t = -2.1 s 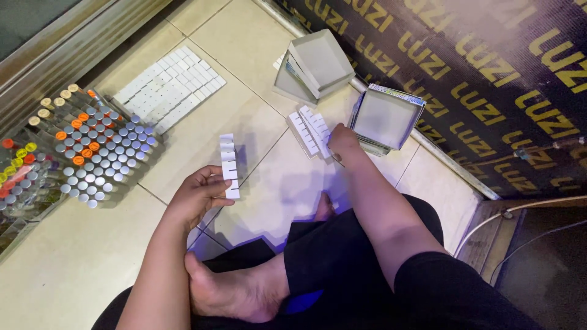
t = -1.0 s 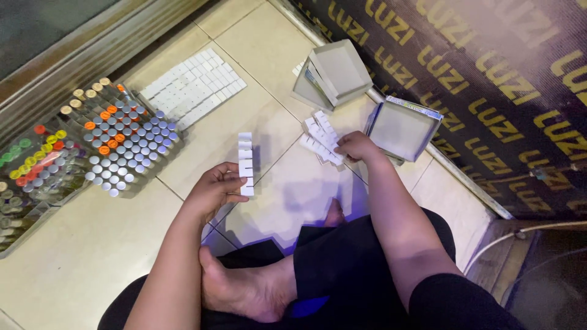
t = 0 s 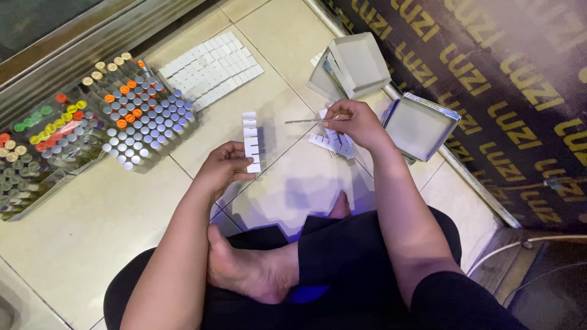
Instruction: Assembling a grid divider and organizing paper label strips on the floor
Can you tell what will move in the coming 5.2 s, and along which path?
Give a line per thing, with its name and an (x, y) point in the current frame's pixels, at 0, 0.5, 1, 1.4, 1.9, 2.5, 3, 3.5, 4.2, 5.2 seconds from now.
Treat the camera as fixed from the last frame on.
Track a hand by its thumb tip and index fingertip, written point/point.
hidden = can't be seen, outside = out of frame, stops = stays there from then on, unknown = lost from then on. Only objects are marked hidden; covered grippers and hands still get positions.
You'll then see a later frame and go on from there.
white slotted cardboard strip: (312, 120) (276, 150) (270, 148) (270, 154) hidden hidden hidden hidden hidden hidden
white slotted cardboard strip: (329, 145) (329, 145) (329, 145) (329, 145) (329, 145) (329, 143) (324, 132) (295, 140) (273, 150) (269, 157)
right hand: (325, 126)/(327, 117) (277, 148)/(281, 146) (275, 147)/(277, 147) (272, 149)/(267, 151) (273, 161)/(275, 159) (328, 149)/(334, 138) (317, 126)/(313, 122) (313, 135)/(315, 128) (282, 155)/(283, 149) (276, 163)/(276, 157)

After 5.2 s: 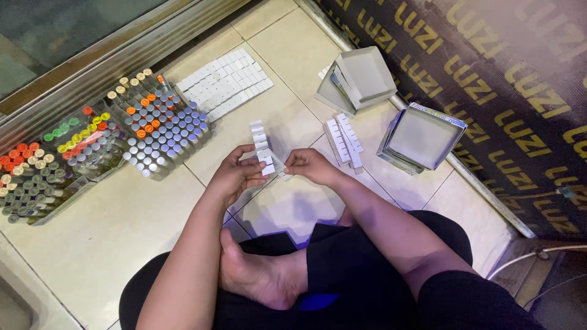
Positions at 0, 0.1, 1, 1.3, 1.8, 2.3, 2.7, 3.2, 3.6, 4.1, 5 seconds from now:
slotted cardboard grid divider: (262, 148) (264, 149) (264, 148) (264, 147) (261, 147) (259, 145) (258, 144) (260, 144) (262, 144) (264, 147) (276, 154)
white slotted cardboard strip: (349, 133) (349, 133) (351, 133) (350, 131) (349, 126) (308, 125) (297, 149) (272, 159) (266, 159) hidden hidden
right hand: (284, 171)/(284, 166) (282, 173)/(282, 168) (356, 149)/(362, 145) (353, 149)/(360, 146) (360, 142)/(363, 135) (330, 126)/(332, 118) (298, 147)/(294, 145) (277, 160)/(276, 154) (274, 160)/(267, 157) (272, 165)/(263, 163) (289, 140)/(285, 126)

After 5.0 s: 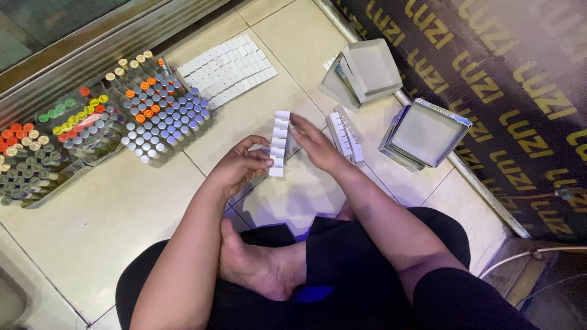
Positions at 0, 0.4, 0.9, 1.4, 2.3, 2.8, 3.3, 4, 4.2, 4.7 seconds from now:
slotted cardboard grid divider: (279, 144) (277, 146) (276, 160) (278, 158) (273, 155) (274, 157) (273, 157) (277, 158) stops
left hand: (273, 165)/(268, 145) (271, 164)/(265, 151) (273, 159)/(271, 151) (274, 142)/(289, 161) (266, 136)/(284, 165) (270, 143)/(287, 162) (269, 139)/(285, 162) (275, 141)/(287, 167) (277, 141)/(288, 168) (278, 142)/(289, 171)
right hand: (293, 130)/(289, 116) (285, 141)/(272, 129) (273, 159)/(273, 126) (275, 155)/(276, 123) (280, 143)/(269, 144) (280, 143)/(274, 147) (281, 145)/(275, 150) (290, 134)/(267, 141) (292, 135)/(270, 130) (299, 130)/(277, 123)

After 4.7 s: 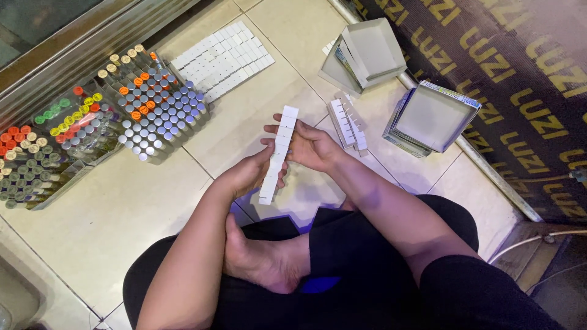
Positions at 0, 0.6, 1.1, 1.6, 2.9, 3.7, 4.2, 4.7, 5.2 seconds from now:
slotted cardboard grid divider: (279, 155) (279, 154) (273, 148) (268, 143) (270, 144) (272, 162) stops
left hand: (276, 135)/(288, 165) (275, 137)/(287, 164) (267, 144)/(281, 160) (262, 142)/(276, 153) (271, 148)/(274, 149) (275, 164)/(268, 154) (269, 169)/(265, 155) (273, 169)/(259, 150) (273, 172)/(256, 147)
right hand: (297, 122)/(274, 115) (295, 121)/(271, 114) (280, 136)/(264, 133) (271, 149)/(275, 141) (274, 147)/(274, 142) (273, 169)/(275, 158) (272, 176)/(278, 162) (284, 210)/(303, 207) (291, 199)/(299, 204)

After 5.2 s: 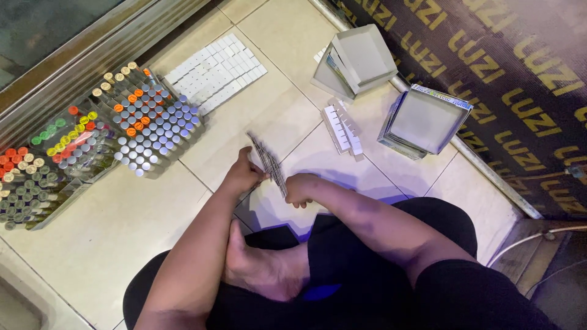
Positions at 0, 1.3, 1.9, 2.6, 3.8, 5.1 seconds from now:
slotted cardboard grid divider: (270, 167) (265, 158) (265, 156) (264, 149) stops
left hand: (269, 177)/(252, 153) (268, 168)/(245, 149) (264, 169)/(245, 148) (255, 169)/(243, 146) (264, 175)/(258, 150) (266, 175)/(258, 149)
right hand: (288, 203)/(296, 207) (290, 185)/(298, 189) (289, 178)/(297, 178) (289, 166)/(294, 167) (277, 168)/(277, 160) (271, 172)/(269, 164)

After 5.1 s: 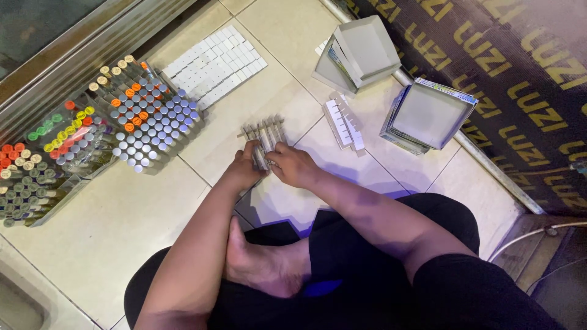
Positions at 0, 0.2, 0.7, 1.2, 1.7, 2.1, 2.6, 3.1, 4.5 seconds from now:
white slotted cardboard strip: hidden hidden hidden hidden hidden (349, 118) (349, 118) (346, 113) (276, 135)
left hand: (267, 172)/(259, 145) (267, 171)/(260, 145) (267, 172)/(259, 146) (267, 174)/(259, 146) (269, 178)/(261, 146) (263, 168)/(246, 150) (262, 169)/(247, 157) (263, 169)/(246, 156) (254, 140)/(252, 135)
right hand: (273, 169)/(270, 160) (273, 169)/(269, 160) (271, 171)/(269, 163) (271, 171)/(271, 167) (271, 173)/(272, 166) (270, 172)/(270, 165) (273, 161)/(275, 158) (347, 116)/(348, 118) (296, 138)/(287, 123)

